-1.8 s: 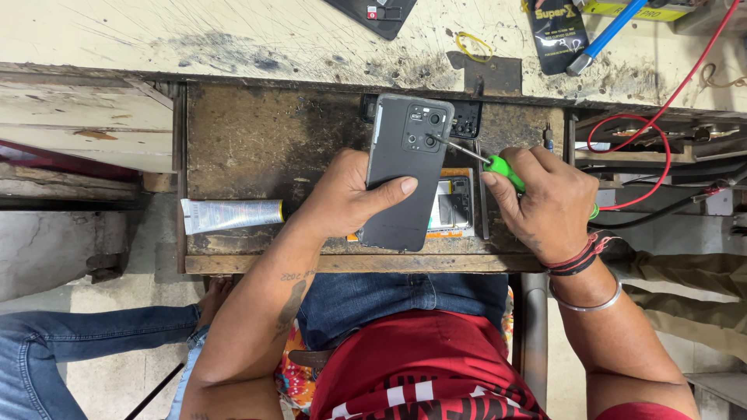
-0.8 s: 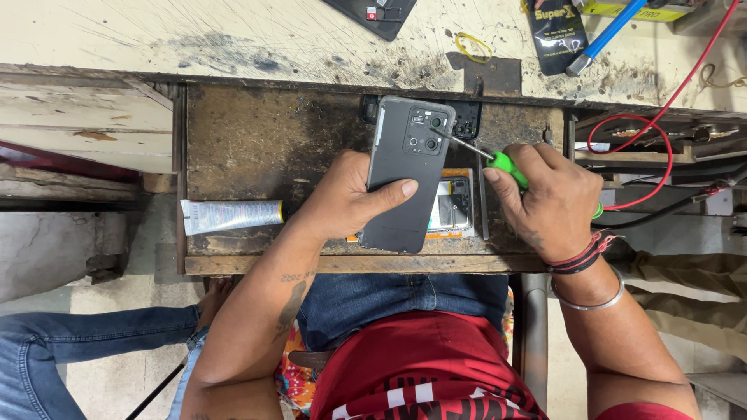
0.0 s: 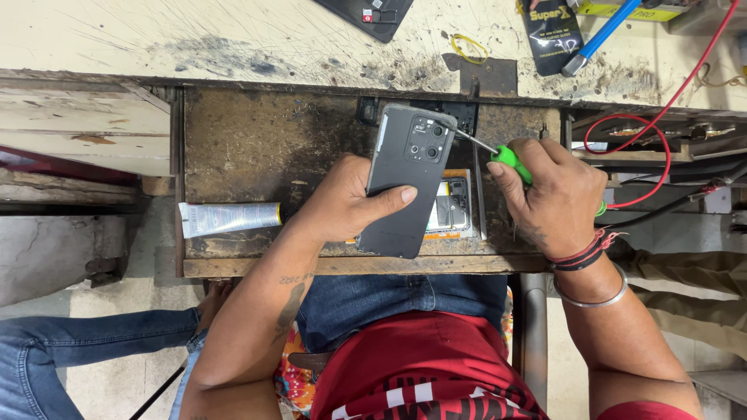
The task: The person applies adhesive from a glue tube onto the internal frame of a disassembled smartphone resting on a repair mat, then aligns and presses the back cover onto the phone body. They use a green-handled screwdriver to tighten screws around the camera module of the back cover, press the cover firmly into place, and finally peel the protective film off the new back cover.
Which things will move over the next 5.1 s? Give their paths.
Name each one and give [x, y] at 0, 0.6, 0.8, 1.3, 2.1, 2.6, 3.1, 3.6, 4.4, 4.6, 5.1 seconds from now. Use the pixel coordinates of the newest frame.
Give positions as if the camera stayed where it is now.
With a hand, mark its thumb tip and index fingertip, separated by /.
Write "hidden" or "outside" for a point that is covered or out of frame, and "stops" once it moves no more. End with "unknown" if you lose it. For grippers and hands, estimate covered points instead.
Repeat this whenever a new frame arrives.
dark gray phone back cover: [406, 181] [407, 183] [407, 184] [405, 186] [406, 190] [406, 195] [411, 207] [433, 202] [398, 139] stops
green-handled screwdriver: [516, 165] [519, 162] [519, 162] [522, 163] [527, 169] [529, 171] [532, 176] [545, 164] [529, 208] stops
left hand: [412, 194]/[417, 189] [413, 196]/[419, 190] [413, 198]/[419, 191] [412, 199]/[419, 190] [413, 204]/[419, 197] [413, 213]/[415, 207] [416, 224]/[418, 212] [401, 196]/[431, 198] [451, 160]/[454, 158] [448, 161]/[449, 162] [452, 166]/[451, 164]
right hand: [489, 163]/[510, 151] [490, 160]/[512, 149] [490, 160]/[512, 149] [492, 162]/[516, 152] [496, 166]/[521, 155] [498, 169]/[524, 155] [506, 188]/[526, 170] [505, 183]/[506, 161] [507, 208]/[520, 189] stops

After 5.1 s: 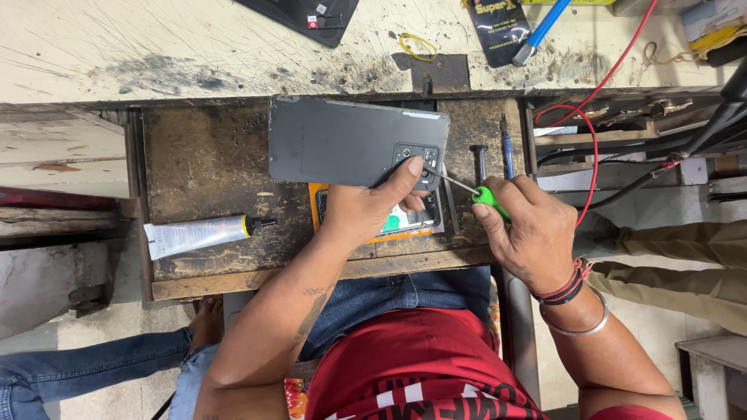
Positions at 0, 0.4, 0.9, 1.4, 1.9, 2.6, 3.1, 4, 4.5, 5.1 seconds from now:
green-handled screwdriver: [493, 202] [494, 199] [495, 197] [497, 192] [499, 189] [502, 185] [504, 180] [508, 176] stops
left hand: [415, 164]/[415, 161] [415, 164]/[416, 161] [414, 165]/[413, 164] [416, 166]/[415, 165] [417, 169]/[417, 167] [419, 173]/[417, 169] [420, 174]/[418, 169] [425, 175]/[422, 168] stops
right hand: [474, 202]/[488, 184] [475, 198]/[490, 181] [475, 196]/[490, 178] [476, 191]/[490, 174] [479, 186]/[493, 169] [482, 182]/[495, 167] [483, 177]/[497, 161] [487, 174]/[502, 157] stops

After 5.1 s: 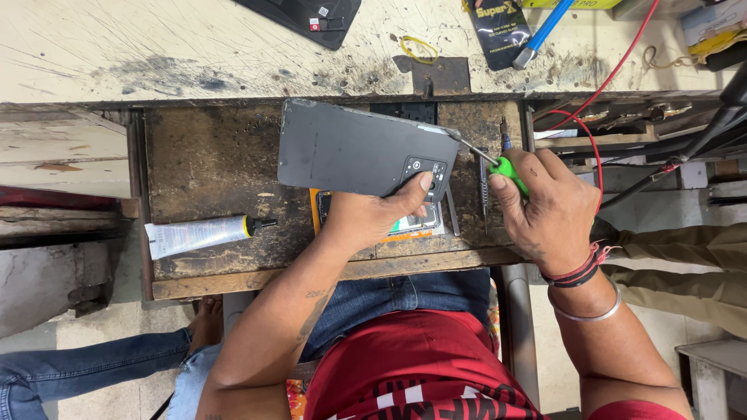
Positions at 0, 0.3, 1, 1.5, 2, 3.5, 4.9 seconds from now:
dark gray phone back cover: [366, 149] [368, 149] [374, 148] [424, 121] [427, 72] [419, 70] [423, 68]
green-handled screwdriver: [511, 174] [514, 174] [520, 166] [512, 162] [484, 192] stops
left hand: [426, 179]/[423, 170] [427, 180]/[422, 169] [431, 188]/[429, 169] [439, 189]/[441, 176] [414, 153]/[419, 157] [397, 144]/[418, 143] [399, 143]/[421, 146]
right hand: [490, 173]/[505, 153] [489, 172]/[506, 152] [504, 161]/[514, 153] [469, 185]/[483, 168] [466, 195]/[474, 178] stops

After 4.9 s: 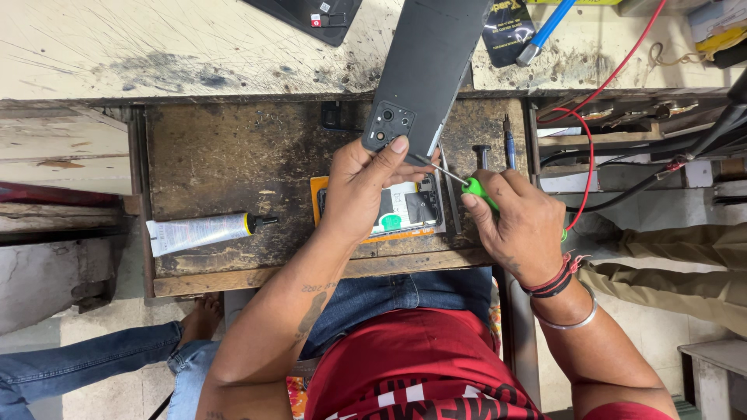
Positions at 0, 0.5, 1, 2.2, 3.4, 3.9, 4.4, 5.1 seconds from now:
green-handled screwdriver: [482, 192] [485, 189] [489, 187] [489, 184] [490, 183] [491, 181] [492, 179] [494, 173]
right hand: [464, 192]/[475, 175] [466, 189]/[479, 172] [469, 186]/[481, 168] [469, 183]/[482, 167] [470, 181]/[484, 162] [472, 178]/[486, 162] [473, 176]/[487, 159] [474, 170]/[490, 154]

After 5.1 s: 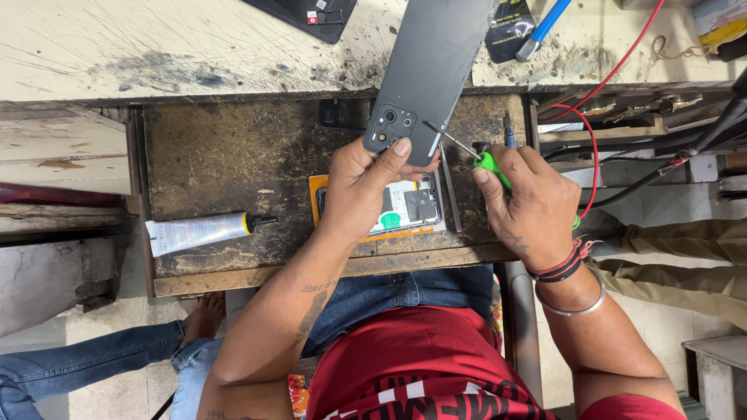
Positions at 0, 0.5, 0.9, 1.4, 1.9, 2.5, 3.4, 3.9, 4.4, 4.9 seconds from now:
dark gray phone back cover: [428, 69] [428, 69] [432, 72] [431, 71] [432, 72] [437, 77] [436, 76] [436, 76] [437, 78] [440, 82]
green-handled screwdriver: [495, 170] [495, 169] [499, 166] [496, 168] [499, 165] [502, 162] [505, 160] [508, 155] [512, 150] [518, 147]
right hand: [475, 167]/[491, 150] [476, 166]/[490, 149] [478, 165]/[493, 150] [477, 166]/[491, 151] [479, 162]/[493, 145] [482, 159]/[495, 143] [485, 154]/[498, 139] [487, 150]/[503, 134] [492, 144]/[507, 128] [498, 139]/[511, 127]

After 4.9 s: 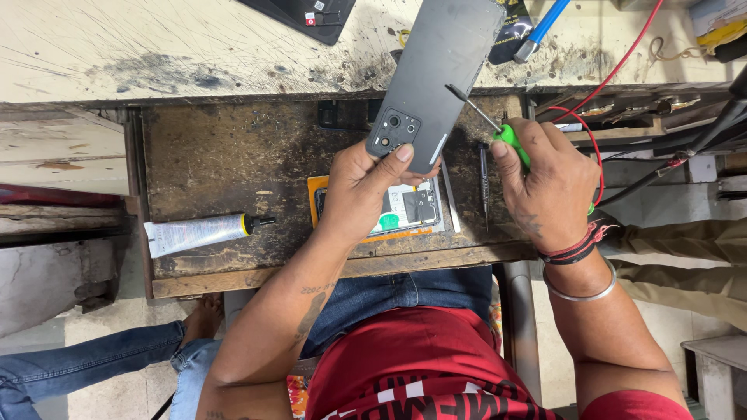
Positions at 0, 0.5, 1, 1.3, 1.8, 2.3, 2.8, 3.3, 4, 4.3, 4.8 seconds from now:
green-handled screwdriver: [516, 146] [523, 146] [524, 141] [519, 147] [523, 141] [527, 137] [530, 131] [540, 125] [540, 121] [536, 127] [549, 115]
right hand: [495, 138]/[509, 126] [503, 138]/[517, 128] [506, 135]/[519, 125] [499, 141]/[514, 128] [504, 134]/[519, 123] [508, 129]/[522, 123] [511, 121]/[526, 119] [522, 118]/[538, 113] [522, 113]/[536, 111] [518, 120]/[531, 117] [538, 110]/[548, 105]

